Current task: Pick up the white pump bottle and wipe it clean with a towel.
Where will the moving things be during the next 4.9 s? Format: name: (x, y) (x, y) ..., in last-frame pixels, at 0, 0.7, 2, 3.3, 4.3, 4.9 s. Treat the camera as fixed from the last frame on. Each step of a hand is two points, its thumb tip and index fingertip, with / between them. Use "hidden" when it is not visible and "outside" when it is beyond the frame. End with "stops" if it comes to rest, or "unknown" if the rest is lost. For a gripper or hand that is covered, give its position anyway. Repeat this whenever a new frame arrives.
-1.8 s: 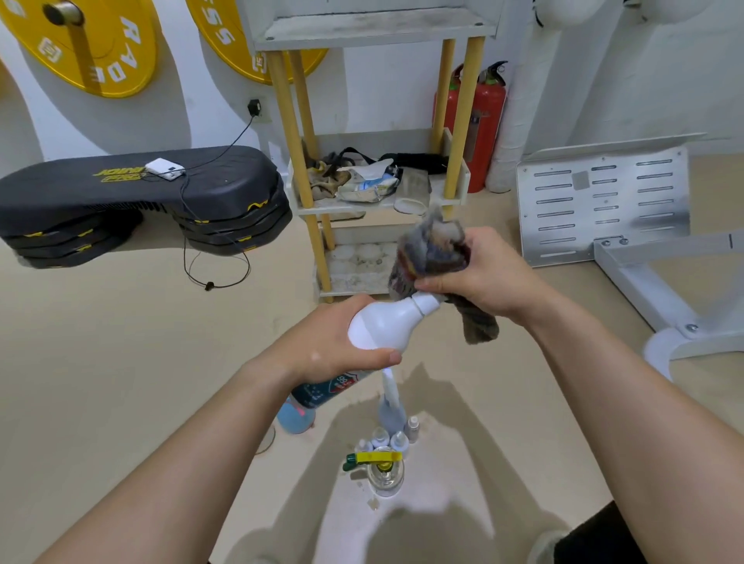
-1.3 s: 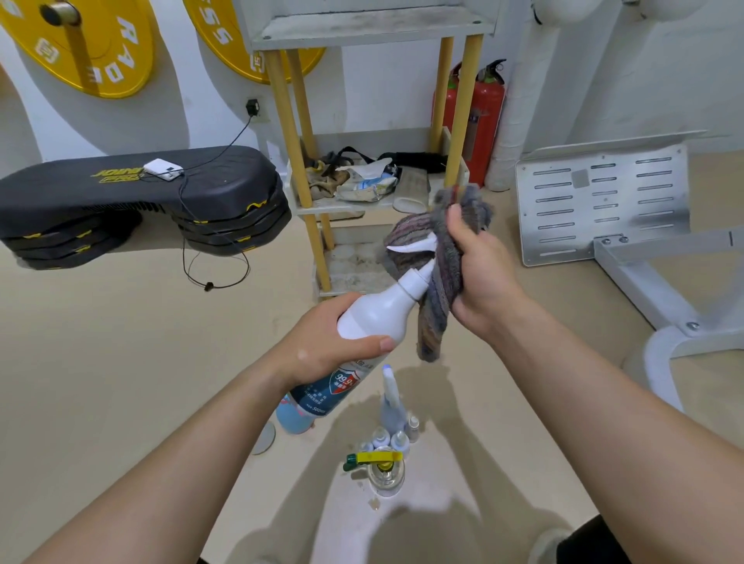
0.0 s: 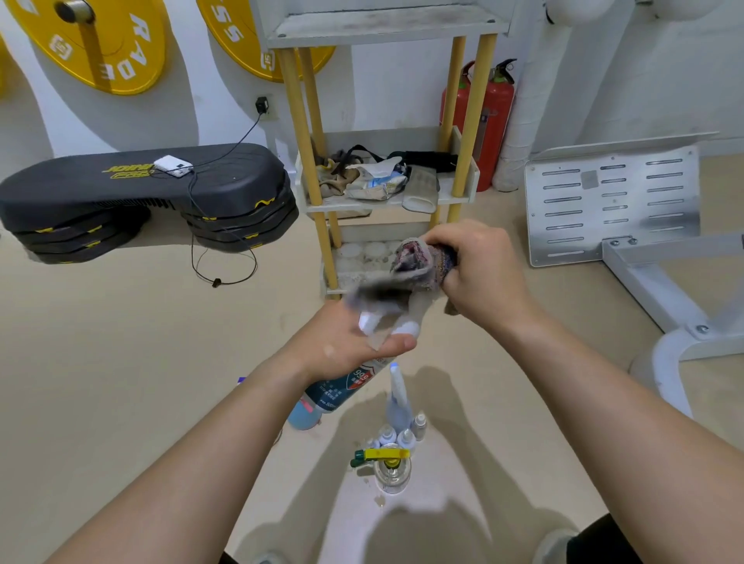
white spray bottle with teal label: (370, 347) (363, 347) (368, 300) (317, 305) (276, 439) (285, 436)
gray striped towel: (409, 277) (421, 306) (410, 281) (368, 366) (299, 477) (299, 474)
left hand: (417, 338)/(398, 317) (400, 353)/(384, 331) (363, 265)/(388, 280) (339, 288)/(309, 293) (291, 436)/(276, 434) (285, 444)/(278, 457)
right hand: (457, 272)/(420, 254) (418, 320)/(409, 264) (443, 240)/(428, 237) (376, 327)/(357, 331) (298, 449)/(290, 452) (301, 443)/(296, 445)

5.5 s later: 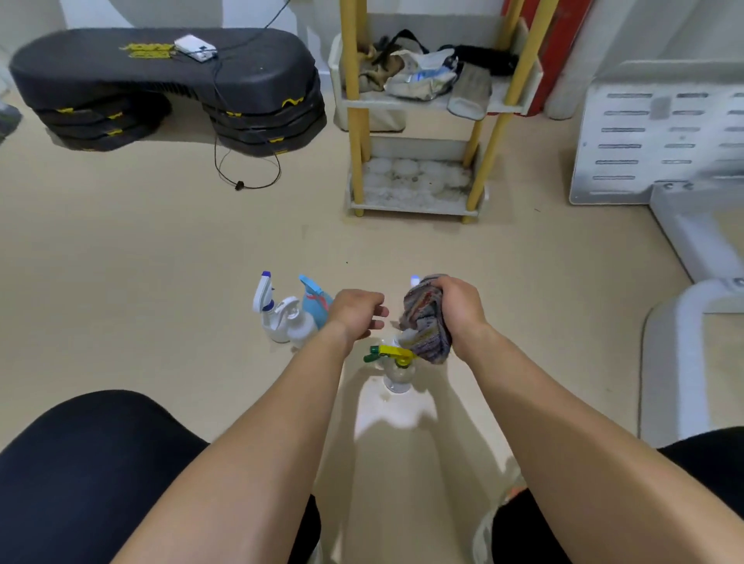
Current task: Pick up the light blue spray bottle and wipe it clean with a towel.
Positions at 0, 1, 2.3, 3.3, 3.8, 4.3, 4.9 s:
gray striped towel: (424, 321) (449, 329) (454, 155) (462, 157) (454, 133) (432, 146) (424, 147)
light blue spray bottle: (415, 285) (414, 315) (421, 225) (428, 217) (434, 195) (421, 205) (412, 188)
left hand: (380, 300)/(383, 303) (418, 308)/(420, 301) (454, 190)/(440, 200) (441, 175)/(436, 183) (430, 122)/(434, 133) (407, 124)/(416, 139) (389, 109)/(400, 130)
right hand: (430, 291)/(419, 291) (450, 305)/(438, 309) (447, 162)/(454, 117) (458, 149)/(468, 139) (455, 146)/(452, 116) (439, 171)/(436, 125) (437, 158)/(428, 133)

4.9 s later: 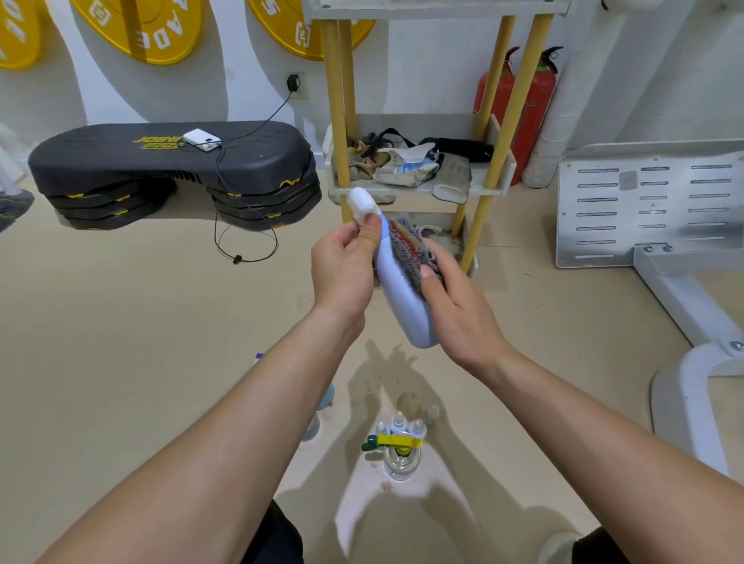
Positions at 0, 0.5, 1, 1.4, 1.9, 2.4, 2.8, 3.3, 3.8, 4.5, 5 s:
gray striped towel: (410, 252) (425, 261) (385, 253) (410, 232) (415, 242) (402, 238) (413, 255) (424, 253) (410, 233) (390, 247) (398, 270)
light blue spray bottle: (401, 285) (392, 278) (370, 279) (385, 289) (386, 279) (387, 296) (379, 272) (410, 308) (404, 300) (390, 304) (370, 276)
left hand: (375, 220)/(387, 235) (350, 206)/(391, 229) (349, 209)/(381, 224) (379, 208)/(397, 240) (372, 213)/(373, 234) (372, 214)/(389, 245) (368, 179)/(364, 234) (401, 211)/(409, 239) (403, 237)/(412, 242) (396, 241)/(396, 244) (341, 207)/(366, 215)
right hand: (423, 265)/(413, 238) (429, 267)/(414, 271) (383, 295)/(384, 242) (406, 266)/(414, 219) (413, 265)/(406, 248) (397, 265)/(396, 226) (409, 270)/(392, 269) (414, 246)/(402, 234) (409, 258)/(410, 216) (392, 270)/(403, 213) (425, 303)/(400, 272)

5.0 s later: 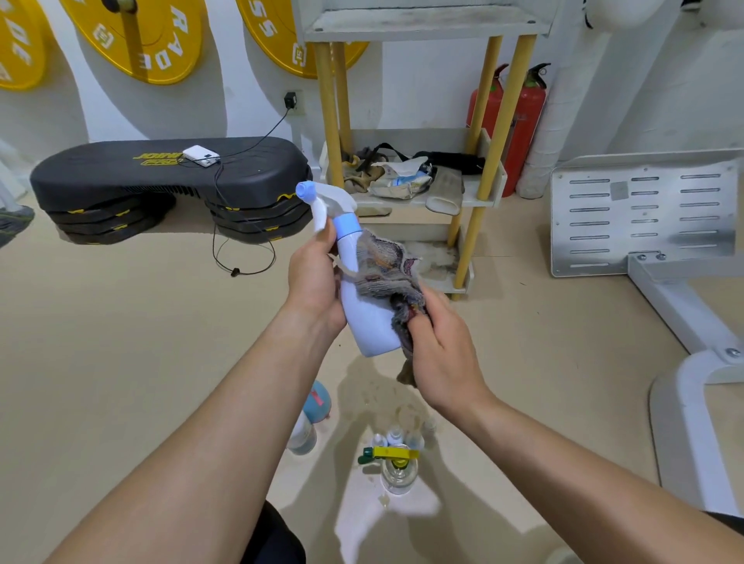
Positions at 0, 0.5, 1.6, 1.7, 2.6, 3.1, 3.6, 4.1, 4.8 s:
gray striped towel: (389, 281) (398, 264) (438, 288) (438, 286) (410, 273) (437, 253) (427, 237) (369, 275) (445, 246)
light blue spray bottle: (363, 287) (386, 305) (396, 286) (395, 286) (376, 245) (408, 266) (416, 291) (353, 250) (416, 300)
left hand: (334, 220)/(358, 228) (369, 235)/(408, 246) (361, 222)/(397, 228) (363, 229)/(396, 233) (363, 215)/(364, 219) (380, 236)/(410, 245) (413, 238)/(438, 243) (336, 224)/(382, 239) (412, 247)/(437, 257)
right hand: (415, 313)/(392, 283) (401, 286)/(386, 237) (426, 276)/(427, 259) (430, 276)/(430, 258) (404, 292)/(402, 246) (434, 258)/(431, 223) (429, 246)/(427, 207) (381, 313)/(378, 259) (477, 231)/(460, 212)

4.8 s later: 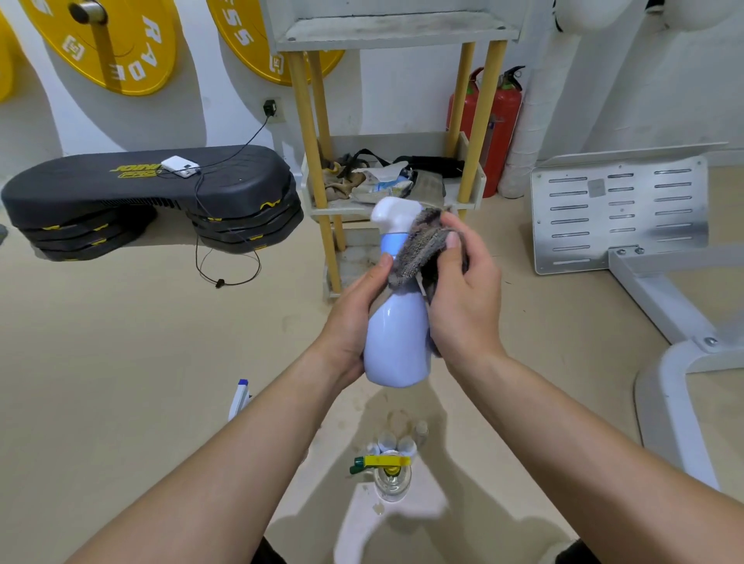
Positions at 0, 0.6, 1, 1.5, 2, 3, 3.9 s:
gray striped towel: (423, 254) (447, 273) (444, 249) (446, 248) (448, 303) (272, 524) (273, 510)
light blue spray bottle: (396, 308) (385, 304) (407, 318) (415, 301) (378, 301) (224, 471) (230, 465)
left hand: (390, 256)/(416, 264) (376, 254)/(409, 288) (422, 277)/(423, 294) (431, 297)/(408, 295) (388, 272)/(378, 280) (254, 459)/(251, 461) (251, 461)/(245, 462)
right hand: (453, 238)/(436, 218) (495, 235)/(470, 237) (444, 232)/(441, 205) (446, 253)/(432, 238) (475, 256)/(460, 256) (272, 473)/(244, 476) (272, 481)/(259, 480)

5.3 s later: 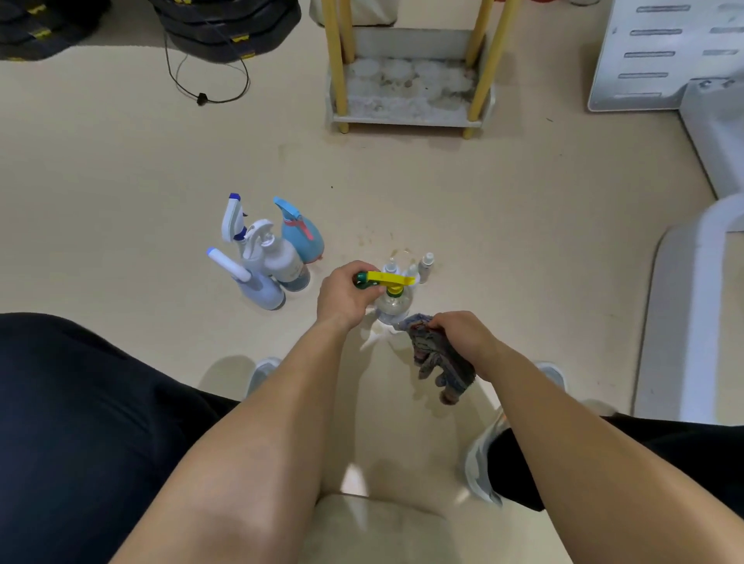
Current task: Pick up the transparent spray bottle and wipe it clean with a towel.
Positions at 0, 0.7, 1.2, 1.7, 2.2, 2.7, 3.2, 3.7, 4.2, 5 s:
gray striped towel: (439, 356) (498, 277) (426, 70) (437, 36) outside outside (454, 45) outside (437, 21) outside
transparent spray bottle with yellow-green trigger: (393, 299) (370, 290) (385, 156) (372, 125) (381, 94) (388, 79) (376, 87) (370, 107) (372, 120) (401, 66)
left hand: (384, 288)/(379, 276) (371, 263)/(363, 252) (382, 51)/(372, 40) (385, 10)/outside outside outside outside outside outside outside
right hand: (429, 323)/(432, 344) (502, 232)/(490, 255) (407, 2)/outside outside outside outside outside outside outside outside

